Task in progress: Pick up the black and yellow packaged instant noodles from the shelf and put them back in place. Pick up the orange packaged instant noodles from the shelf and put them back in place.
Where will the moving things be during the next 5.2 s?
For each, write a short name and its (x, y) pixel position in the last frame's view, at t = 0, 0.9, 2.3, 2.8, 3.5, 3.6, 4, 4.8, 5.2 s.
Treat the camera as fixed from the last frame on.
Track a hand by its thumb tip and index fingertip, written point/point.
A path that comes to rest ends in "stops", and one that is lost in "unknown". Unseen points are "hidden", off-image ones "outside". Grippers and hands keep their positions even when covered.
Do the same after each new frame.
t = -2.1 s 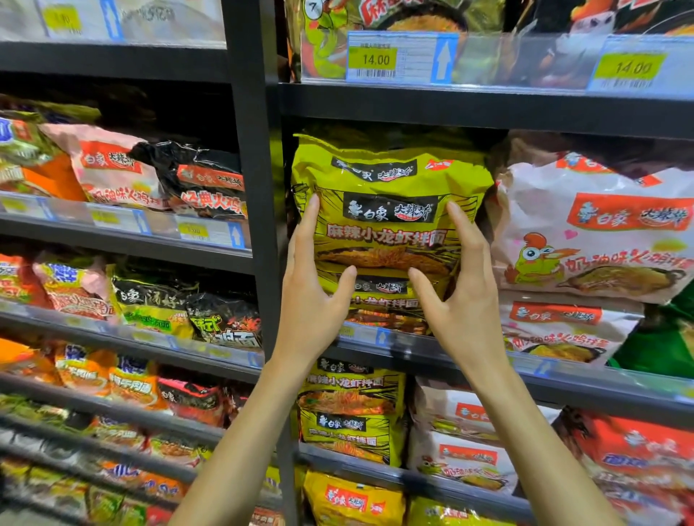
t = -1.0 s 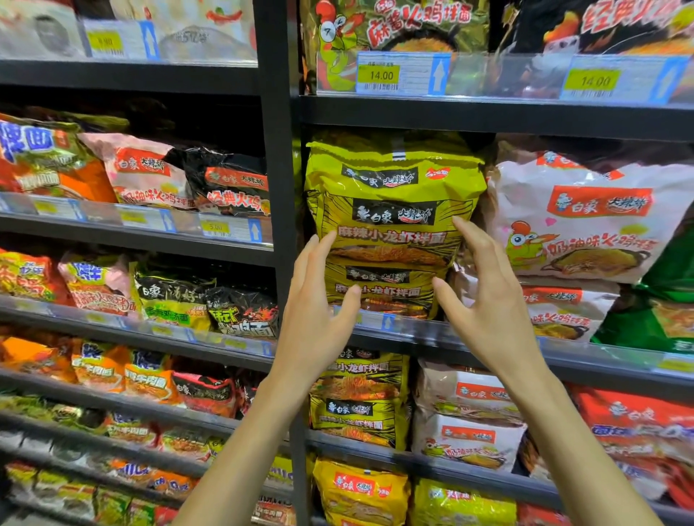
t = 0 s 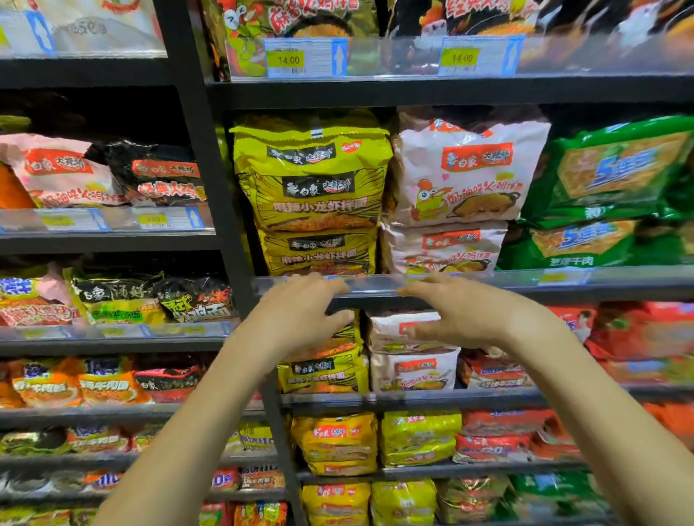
left hand: (355, 310)/(352, 279) outside outside outside outside outside outside outside outside
right hand: (406, 328)/(392, 281) outside unknown

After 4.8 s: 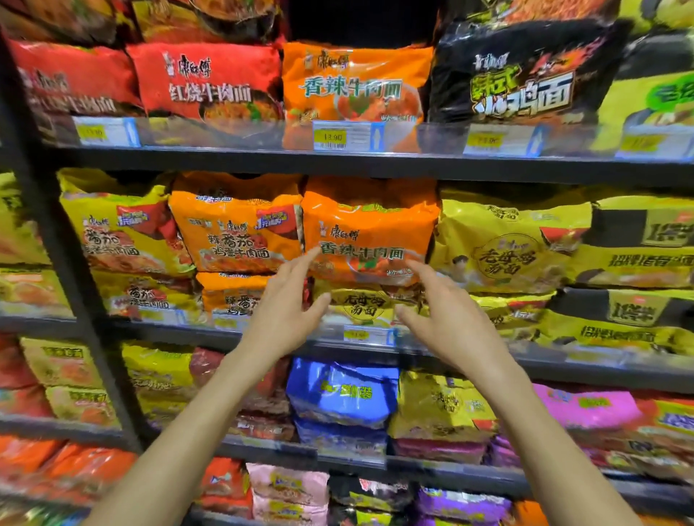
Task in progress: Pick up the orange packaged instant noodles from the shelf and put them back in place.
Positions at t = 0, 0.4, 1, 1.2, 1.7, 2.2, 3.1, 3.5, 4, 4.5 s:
orange noodle pack with green lettering: (369, 233) (369, 233) (368, 231) (365, 234) (364, 237) (368, 245) (333, 316) (324, 310) (308, 220) (309, 73)
left hand: (330, 292)/(319, 245) (329, 273)/(300, 226) (348, 270)/(301, 211) (345, 272)/(296, 215) (343, 277)/(294, 219) (333, 292)/(292, 232) (290, 360)/(251, 290) (282, 360)/(233, 285) (258, 280)/(203, 199) (257, 142)/(192, 63)
right hand: (393, 304)/(408, 253) (395, 284)/(420, 240) (373, 268)/(413, 214) (373, 277)/(412, 220) (381, 285)/(416, 229) (382, 302)/(420, 238) (348, 381)/(389, 306) (339, 380)/(378, 300) (319, 293)/(362, 199) (336, 148)/(381, 32)

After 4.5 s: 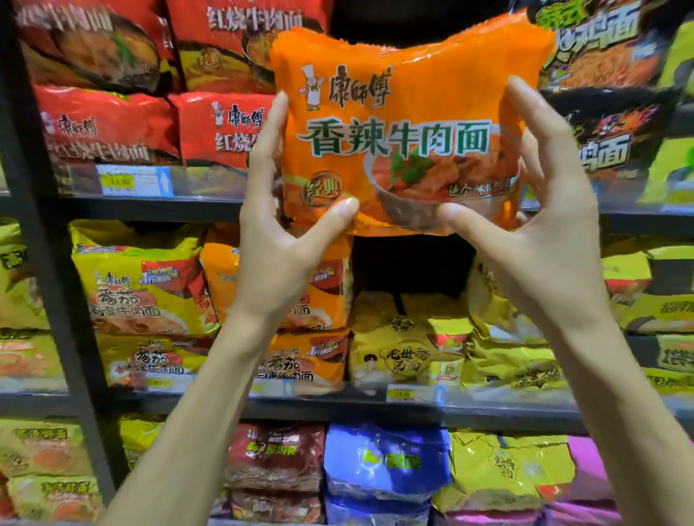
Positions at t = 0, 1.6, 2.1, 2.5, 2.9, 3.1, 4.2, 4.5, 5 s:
orange noodle pack with green lettering: (403, 130) outside outside (422, 1) (418, 27) (418, 28) (426, 21) stops
left hand: (347, 200)/(280, 117) (366, 65)/outside (381, 56)/outside (373, 70)/outside (377, 68)/outside (377, 61)/outside (357, 80)/(336, 10) (364, 77)/(348, 8) (371, 153)/(367, 121)
right hand: (446, 209)/(509, 96) (463, 62)/outside (466, 60)/outside (455, 68)/outside (445, 76)/outside (445, 73)/outside (461, 83)/(491, 6) (460, 84)/(490, 6) (439, 179)/(438, 146)

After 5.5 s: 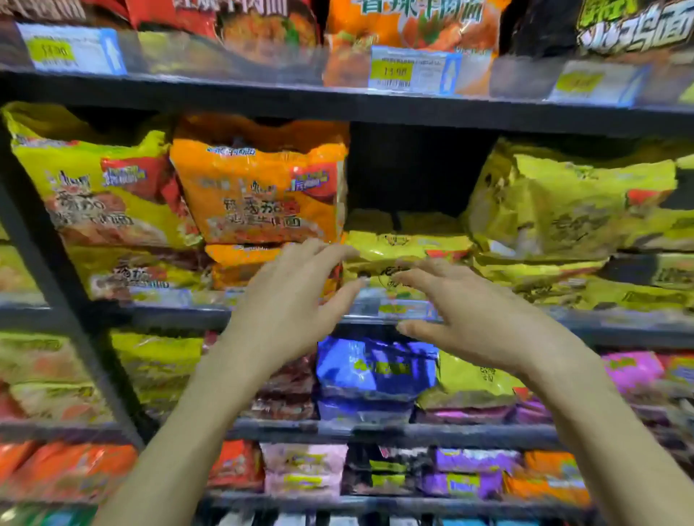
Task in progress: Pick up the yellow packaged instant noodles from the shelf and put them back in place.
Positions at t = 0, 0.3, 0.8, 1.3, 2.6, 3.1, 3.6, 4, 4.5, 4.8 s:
yellow chicken soup noodle pack: (472, 382) (472, 382) (472, 382) (472, 382) (472, 382) (478, 371) (492, 383) (500, 398) (517, 424) (533, 447)
left hand: (360, 282)/(353, 256) (347, 390)/(346, 367) (368, 472)/(366, 441) outside (456, 425)/(420, 382) (452, 414)/(416, 377) (471, 448)/(442, 402) (482, 470)/(446, 423) (497, 483)/(441, 432) (499, 502)/(440, 439)
right hand: (394, 321)/(389, 268) (414, 417)/(415, 364) (461, 505)/(459, 447) outside (521, 428)/(554, 382) (492, 406)/(528, 369) (504, 420)/(539, 375) (520, 444)/(550, 396) (535, 470)/(575, 419) (553, 506)/(603, 450)

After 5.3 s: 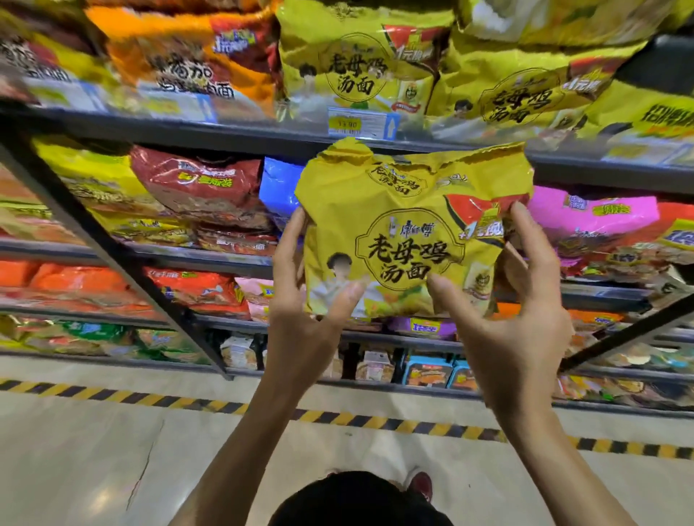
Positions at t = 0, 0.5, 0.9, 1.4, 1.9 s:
yellow chicken soup noodle pack: (410, 231) (380, 128) outside outside outside
left hand: (356, 283)/(301, 215) (313, 205)/(254, 112) (297, 76)/outside (303, 20)/outside (303, 40)/outside
right hand: (434, 283)/(509, 210) (413, 211)/(497, 91) (420, 62)/outside (431, 2)/outside (430, 3)/outside

